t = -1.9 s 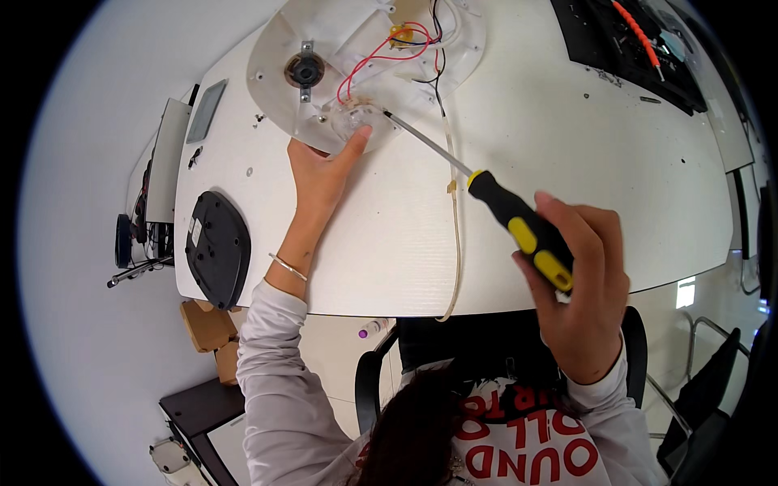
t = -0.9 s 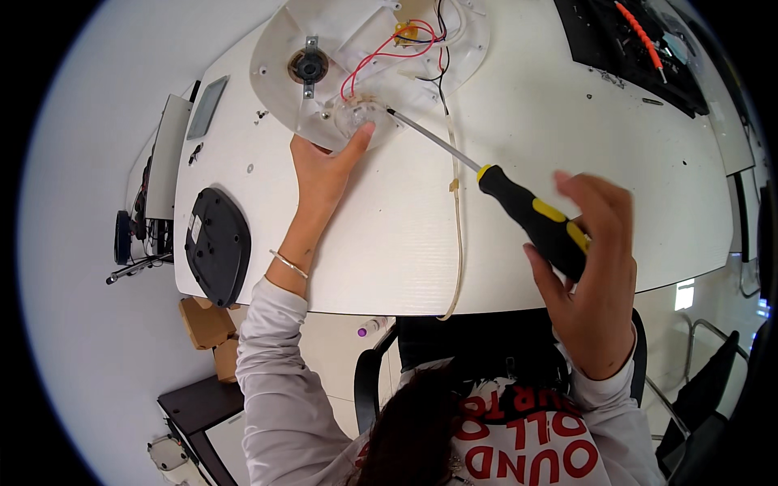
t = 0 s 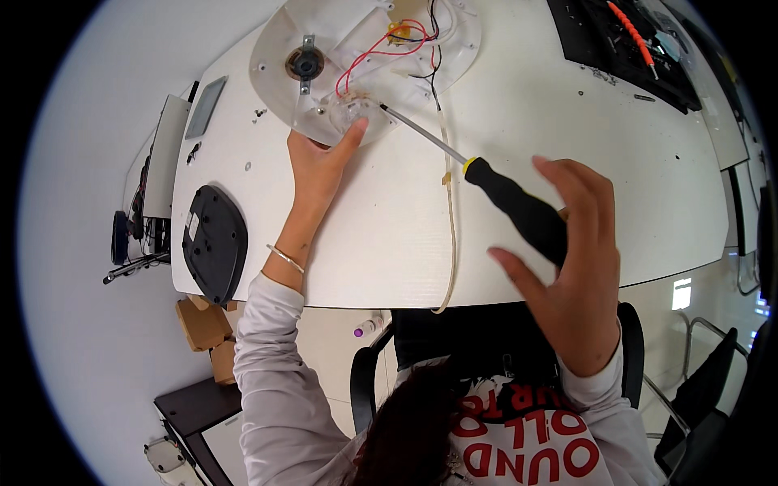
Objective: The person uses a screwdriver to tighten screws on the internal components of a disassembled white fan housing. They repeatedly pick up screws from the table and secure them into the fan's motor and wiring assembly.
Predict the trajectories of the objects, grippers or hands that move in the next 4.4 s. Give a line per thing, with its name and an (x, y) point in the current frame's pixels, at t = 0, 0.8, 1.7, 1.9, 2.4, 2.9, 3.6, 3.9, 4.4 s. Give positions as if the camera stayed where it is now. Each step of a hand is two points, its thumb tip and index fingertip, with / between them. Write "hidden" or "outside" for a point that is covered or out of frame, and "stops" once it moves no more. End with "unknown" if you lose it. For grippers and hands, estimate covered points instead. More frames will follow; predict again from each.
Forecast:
black and yellow screwdriver: (483, 175) (482, 166) (480, 176) (469, 181) (468, 183) (481, 171) (492, 167) (495, 170) (507, 177)
left hand: (365, 121)/(342, 104) (366, 121)/(342, 104) (366, 122)/(342, 104) (366, 123)/(342, 106) (368, 125)/(343, 105) (371, 129)/(345, 104) (373, 130)/(343, 101) (320, 121)/(322, 100) (266, 131)/(272, 125)
right hand: (515, 233)/(532, 176) (523, 227)/(526, 172) (512, 230)/(543, 176) (497, 248)/(514, 197) (510, 245)/(512, 197) (522, 231)/(544, 169) (530, 206)/(570, 172) (535, 208)/(574, 172) (545, 208)/(581, 181)

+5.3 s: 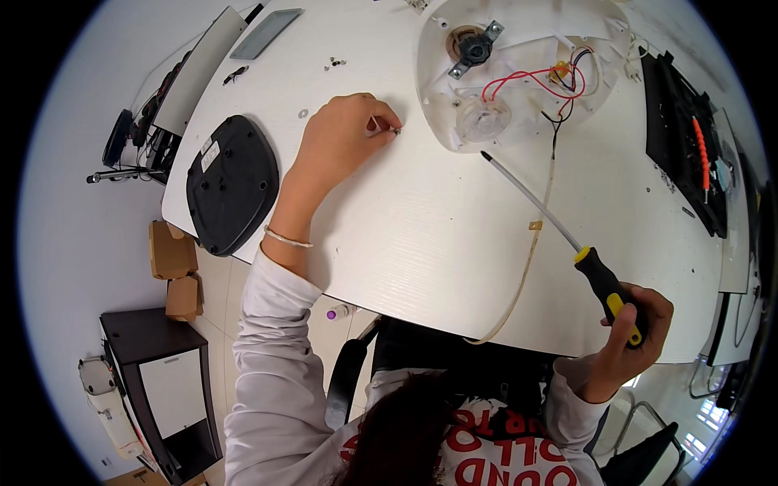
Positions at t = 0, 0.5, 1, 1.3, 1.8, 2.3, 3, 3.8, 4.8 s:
black and yellow screwdriver: (590, 264) (596, 273) (602, 250) (603, 261) (582, 265) (580, 262) (594, 251) (601, 274) (591, 267)
small metal screw: (396, 130) (395, 131) (400, 127) (404, 124) (417, 115) (416, 115) (462, 98) (497, 118) (486, 116)
left hand: (386, 135)/(390, 126) (383, 134)/(387, 127) (363, 95)/(371, 92) (349, 69)/(362, 57) (398, 117)/(415, 102) (401, 122)/(409, 106) (405, 106)/(399, 64) (486, 131)/(440, 76) (483, 115)/(443, 86)
right hand: (628, 303)/(639, 291) (637, 317)/(644, 302) (639, 301)/(634, 270) (612, 307)/(628, 274) (596, 310)/(616, 277) (588, 305)/(614, 277) (598, 298)/(624, 273) (600, 344)/(645, 322) (591, 338)/(637, 315)

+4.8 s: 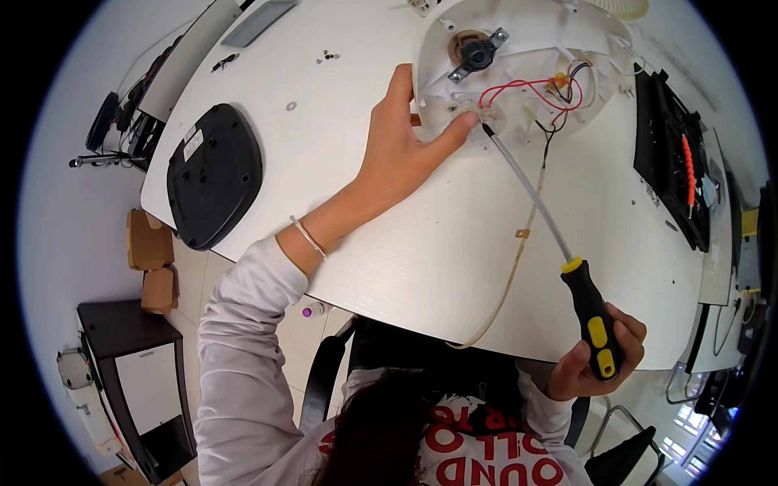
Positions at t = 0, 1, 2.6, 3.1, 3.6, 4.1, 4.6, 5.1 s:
right hand: (575, 344)/(620, 323) (571, 347)/(615, 325) (548, 374)/(601, 373) (589, 369)/(641, 336) (578, 365)/(624, 339) (575, 352)/(611, 333) (565, 363)/(608, 341) (564, 357)/(598, 344)

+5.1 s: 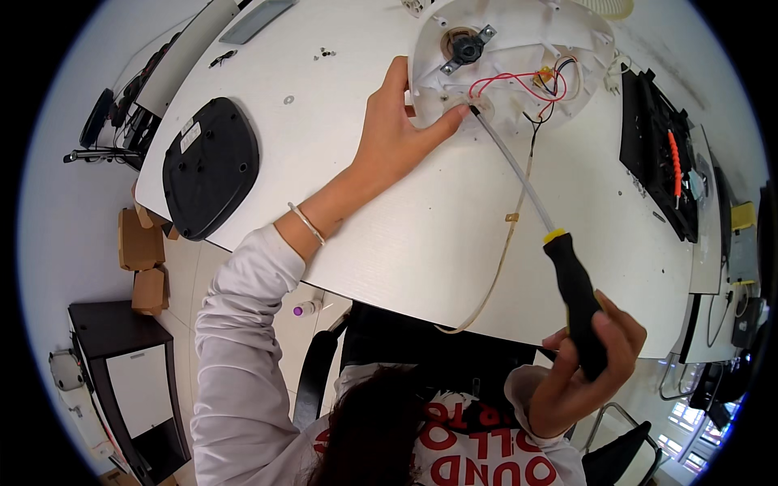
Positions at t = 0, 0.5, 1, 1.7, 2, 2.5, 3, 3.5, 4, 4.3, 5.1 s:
black and yellow screwdriver: (559, 248) (558, 246) (561, 245) (537, 256) (568, 238) (571, 237) (570, 239) (593, 261) (599, 243) (608, 246) (583, 257)
small metal screw: hidden hidden hidden hidden hidden hidden hidden (380, 124) (390, 106) (396, 94) (417, 152)
left hand: (468, 112)/(433, 77) (467, 110)/(430, 80) (469, 110)/(431, 81) (466, 113)/(429, 83) (469, 110)/(431, 81) (469, 111)/(430, 82) (470, 111)/(427, 87) (386, 85)/(388, 75) (379, 124)/(379, 117) (387, 99)/(383, 99) (412, 168)/(398, 136)
right hand: (557, 336)/(591, 319) (559, 329)/(608, 295) (580, 333)/(631, 295) (537, 346)/(574, 340) (578, 329)/(612, 303) (580, 330)/(617, 314) (578, 325)/(634, 303) (654, 297)/(630, 265) (643, 279)/(626, 252) (647, 285)/(632, 255) (636, 293)/(628, 260)

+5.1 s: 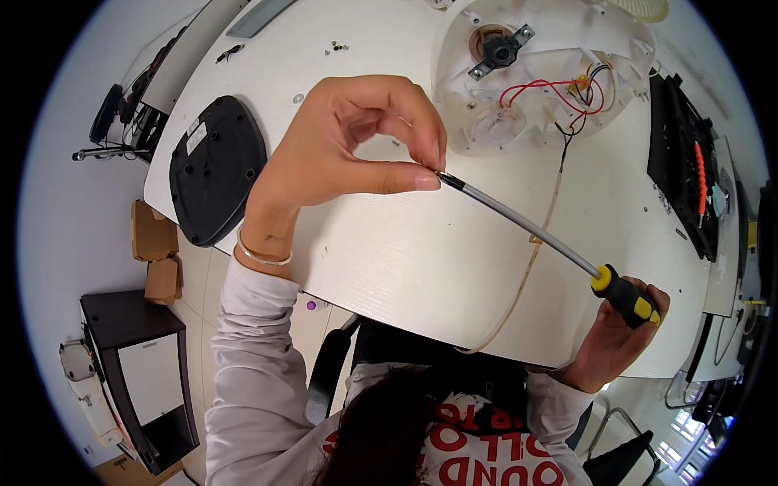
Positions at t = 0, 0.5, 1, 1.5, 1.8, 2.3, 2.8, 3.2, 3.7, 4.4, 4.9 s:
black and yellow screwdriver: (605, 282) (588, 269) (586, 272) (585, 266) (590, 266) (601, 282) (594, 278) (591, 275) (585, 273) (562, 282) (547, 286)
small metal screw: (439, 174) (429, 164) (424, 172) (423, 162) (425, 159) (483, 146) (477, 140) stops
left hand: (433, 192)/(417, 155) (420, 172)/(410, 156) (417, 180)/(403, 161) (414, 174)/(403, 148) (417, 181)/(426, 146) (432, 152)/(425, 109) (469, 154)/(430, 113) (463, 148)/(453, 94) (463, 147)/(439, 102) (462, 143)/(453, 95) (464, 142)/(441, 101)
right hand: (654, 328)/(650, 287) (629, 340)/(650, 292) (628, 343)/(651, 294) (622, 329)/(646, 285) (629, 330)/(649, 287) (628, 348)/(650, 326) (613, 348)/(643, 326) (610, 346)/(643, 324) (598, 340)/(636, 325) (559, 336)/(609, 327) (557, 342)/(574, 320)

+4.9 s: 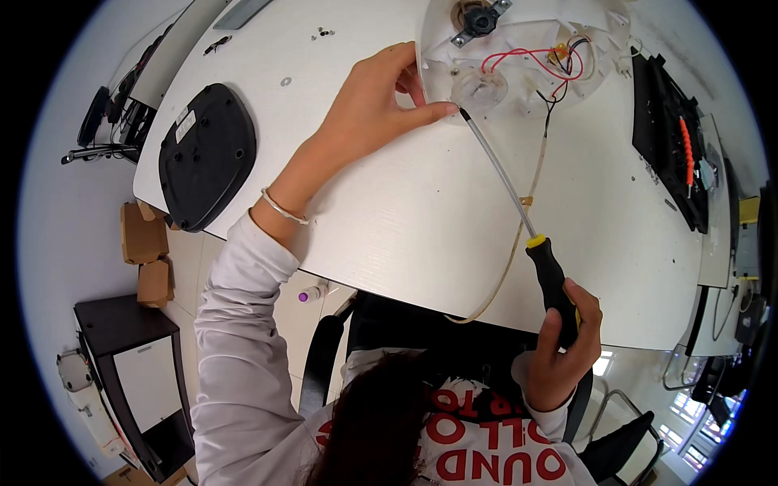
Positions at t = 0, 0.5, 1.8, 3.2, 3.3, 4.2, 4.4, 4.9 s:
black and yellow screwdriver: (540, 250) (536, 257) (537, 256) (527, 257) (522, 260) (508, 267) stops
left hand: (449, 113)/(425, 76) (454, 115)/(413, 86) (455, 116)/(418, 87) (449, 116)/(442, 71) (450, 116)/(442, 72) (458, 118)/(435, 78) (450, 117)/(444, 73) (453, 117)/(442, 74)
right hand: (554, 307)/(570, 282) (537, 314)/(562, 276) (539, 319)/(565, 280) (561, 296)/(528, 283) (554, 296)/(516, 287) (524, 300)/(491, 300) (531, 294)/(497, 294) (528, 294)/(492, 299)

